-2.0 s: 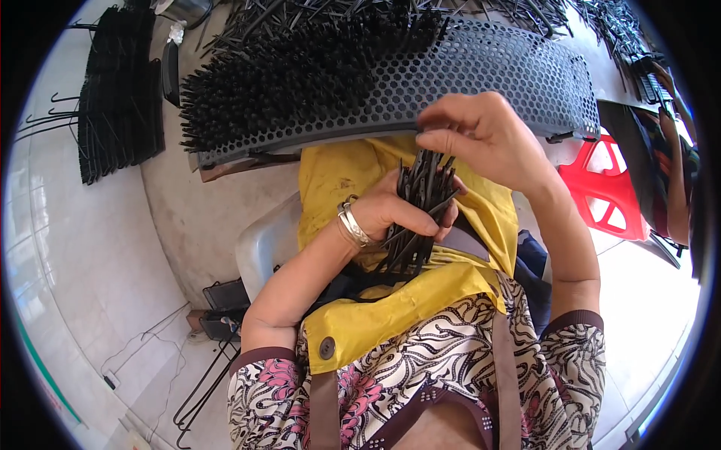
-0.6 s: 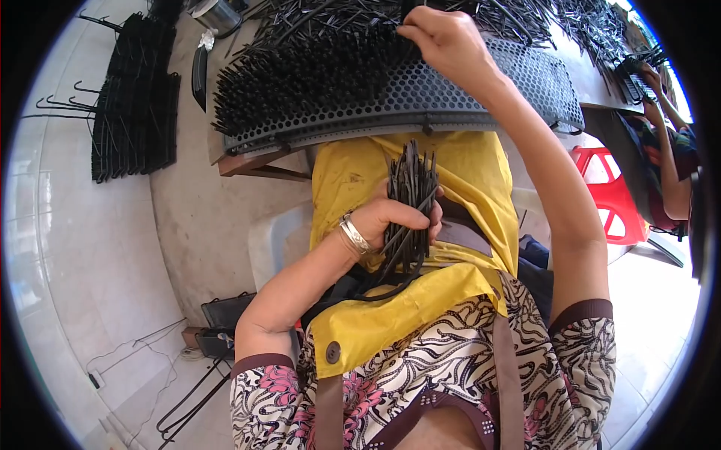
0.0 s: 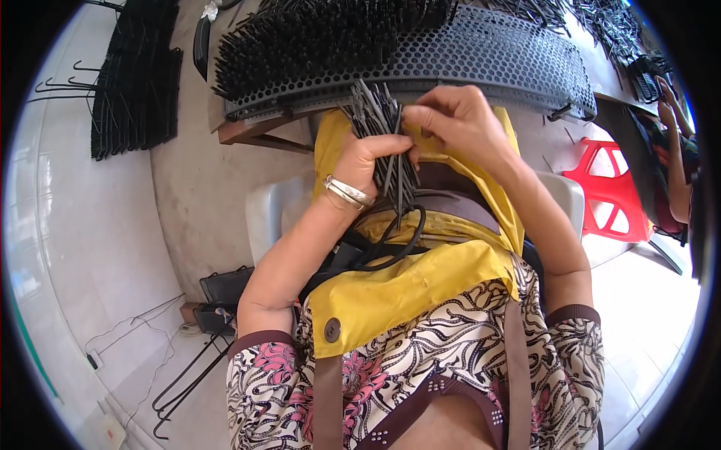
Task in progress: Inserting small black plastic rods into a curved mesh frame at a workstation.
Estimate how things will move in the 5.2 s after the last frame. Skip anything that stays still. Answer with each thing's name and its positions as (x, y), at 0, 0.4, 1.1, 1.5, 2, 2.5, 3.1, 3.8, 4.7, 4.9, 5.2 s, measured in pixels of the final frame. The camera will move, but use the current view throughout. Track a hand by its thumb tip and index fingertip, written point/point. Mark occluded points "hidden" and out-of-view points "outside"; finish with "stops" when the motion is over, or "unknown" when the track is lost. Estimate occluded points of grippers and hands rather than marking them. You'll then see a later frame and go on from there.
bundle of black plastic rods: (384, 146) (392, 162) (392, 176) (387, 172) (365, 146) (380, 161) (381, 164) (386, 168) (377, 158) stops
small bunch of black rods: hidden hidden hidden (424, 208) (470, 40) (445, 13) hidden hidden hidden hidden hidden
left hand: (403, 141)/(407, 128) (416, 165)/(417, 151) (411, 192)/(413, 161) (405, 185)/(409, 155) (384, 153)/(381, 119) (401, 174)/(400, 146) (401, 179)/(402, 145) (407, 188)/(413, 162) (391, 163)/(397, 139) (392, 164)/(398, 150) (391, 163)/(397, 154)
right hand: (410, 112)/(417, 116) (413, 144)/(418, 154) (415, 177)/(420, 176) (427, 179)/(428, 174) (486, 20)/(488, 18) outside (427, 1)/outside (404, 138)/(403, 116) outside outside (413, 21)/(402, 8)

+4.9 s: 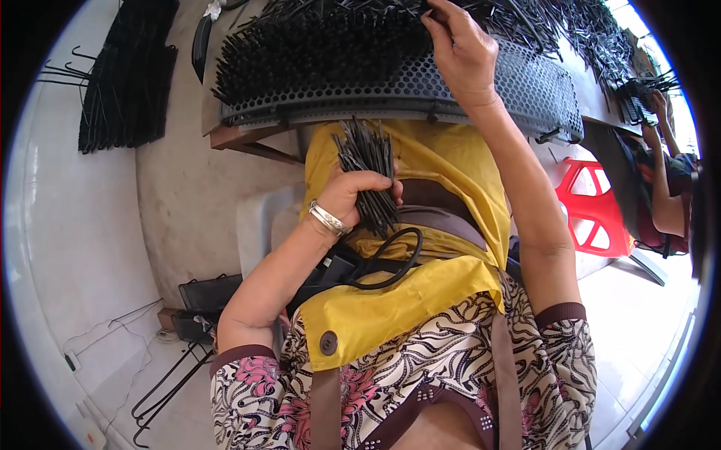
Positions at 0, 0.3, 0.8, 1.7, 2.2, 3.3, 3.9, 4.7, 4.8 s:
small bunch of black rods: hidden hidden (405, 167) (435, 20) hidden hidden hidden hidden hidden
right hand: (434, 19)/(440, 3) (419, 40)/(410, 27) (411, 150)/(414, 137) (420, 46)/(414, 31) (395, 167)/(397, 159) (451, 22)/(450, 14) (417, 27)/(420, 20) (398, 169)/(398, 168) (402, 170)/(401, 168)

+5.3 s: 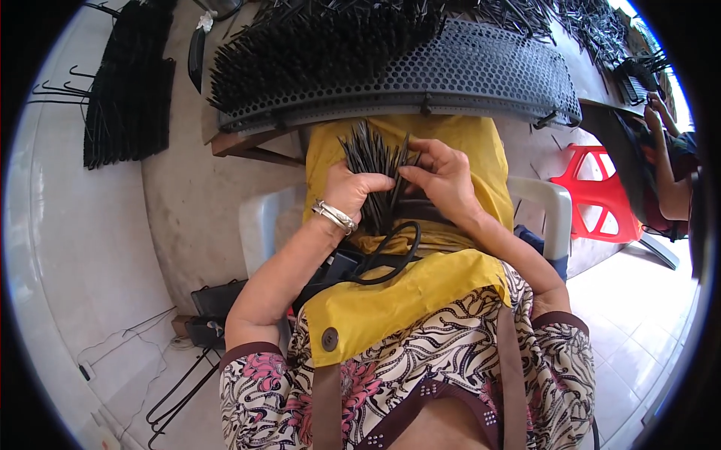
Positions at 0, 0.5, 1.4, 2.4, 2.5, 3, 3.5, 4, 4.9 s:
small bunch of black rods: hidden hidden hidden (402, 163) (407, 161) (414, 167) (423, 165) (413, 169) (472, 88)
left hand: (390, 183)/(390, 161) (383, 178)/(382, 171) (381, 179)/(381, 173) (392, 183)/(392, 166) (392, 187)/(393, 169) (395, 192)/(391, 174) (396, 183)/(391, 162) (397, 192)/(392, 167) (389, 178)/(384, 168)
right hand: (404, 169)/(408, 149) (461, 38)/(467, 24) (395, 25)/(403, 25) (398, 138)/(400, 145) (407, 132)/(406, 141) (426, 137)/(414, 136) (419, 152)/(419, 138) (417, 157)/(417, 147) (469, 81)/(471, 70)

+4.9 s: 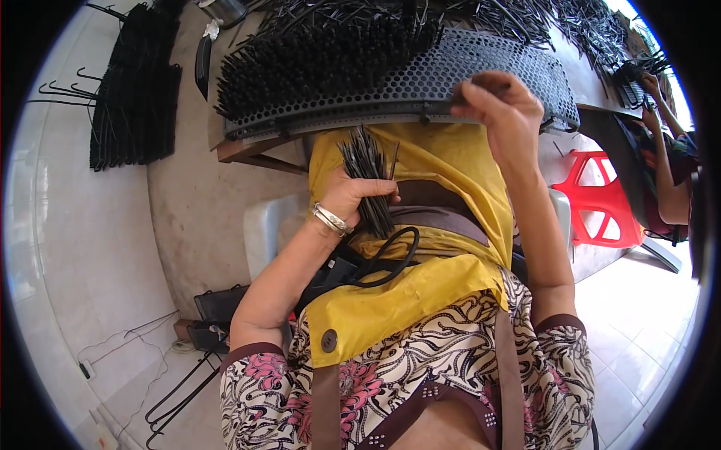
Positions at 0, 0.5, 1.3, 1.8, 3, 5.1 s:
small bunch of black rods: (471, 96) (440, 51) hidden hidden hidden hidden
right hand: (467, 89)/(470, 78) (439, 44)/(443, 34) (399, 46)/(403, 34) (401, 45)/(411, 39) (408, 180)/(409, 178) (389, 50)/(394, 43)

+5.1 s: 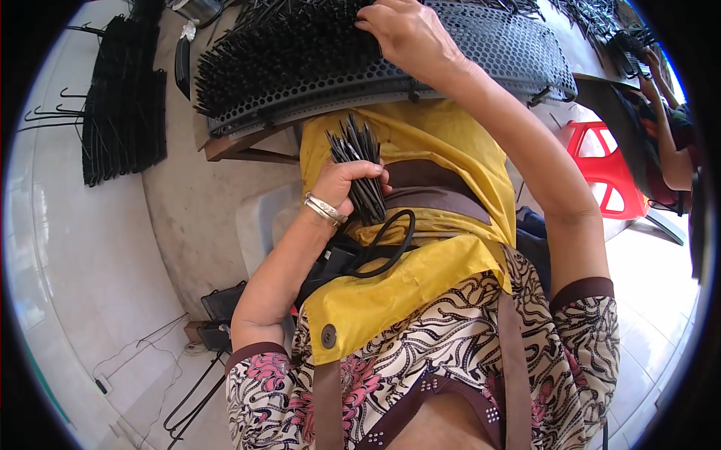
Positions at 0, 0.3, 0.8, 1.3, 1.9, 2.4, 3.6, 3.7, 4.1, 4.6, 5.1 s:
small bunch of black rods: hidden hidden hidden hidden hidden hidden hidden (390, 152) (402, 159) (416, 135) (418, 137)
left hand: (374, 168)/(377, 160) (376, 171)/(379, 163) (384, 171)/(386, 159) (384, 172)/(381, 159) (381, 164)/(378, 161) (381, 164)/(380, 166) (388, 175)/(386, 160) (389, 175)/(388, 158) (387, 171)/(382, 156) (385, 163)/(382, 156) (385, 164)/(382, 155)
right hand: (367, 28)/(371, 20) (393, 49)/(375, 33) (384, 157)/(387, 160) (400, 143)/(399, 139) (413, 18)/(407, 9) (377, 25)/(377, 17) (385, 157)/(389, 148) (387, 156)/(389, 154) (405, 148)/(404, 143) (432, 111)/(429, 106) (437, 112)/(432, 110)

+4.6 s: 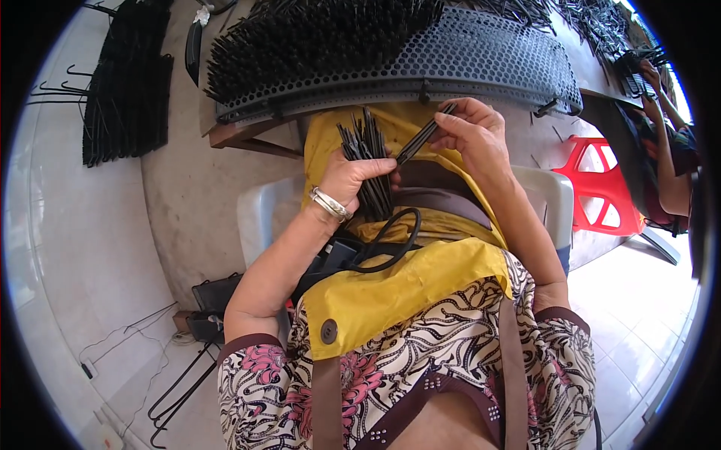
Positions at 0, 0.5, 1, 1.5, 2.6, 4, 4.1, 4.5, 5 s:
small bunch of black rods: (424, 136) (426, 139) (476, 41) (467, 35) (453, 16) (434, 16) hidden hidden hidden
left hand: (392, 161)/(389, 154) (391, 162)/(389, 153) (385, 160)/(384, 156) (386, 161)/(384, 155) (381, 162)/(379, 154) (385, 164)/(384, 156) (385, 165)/(385, 156) (392, 176)/(401, 161) (391, 173)/(393, 156)
right hand: (441, 113)/(438, 108) (446, 115)/(441, 113) (497, 29)/(494, 27) (490, 24)/(488, 19) (470, 9)/outside (442, 12)/(444, 5) (438, 22)/(442, 13) (391, 158)/(396, 163) (400, 161)/(400, 161)

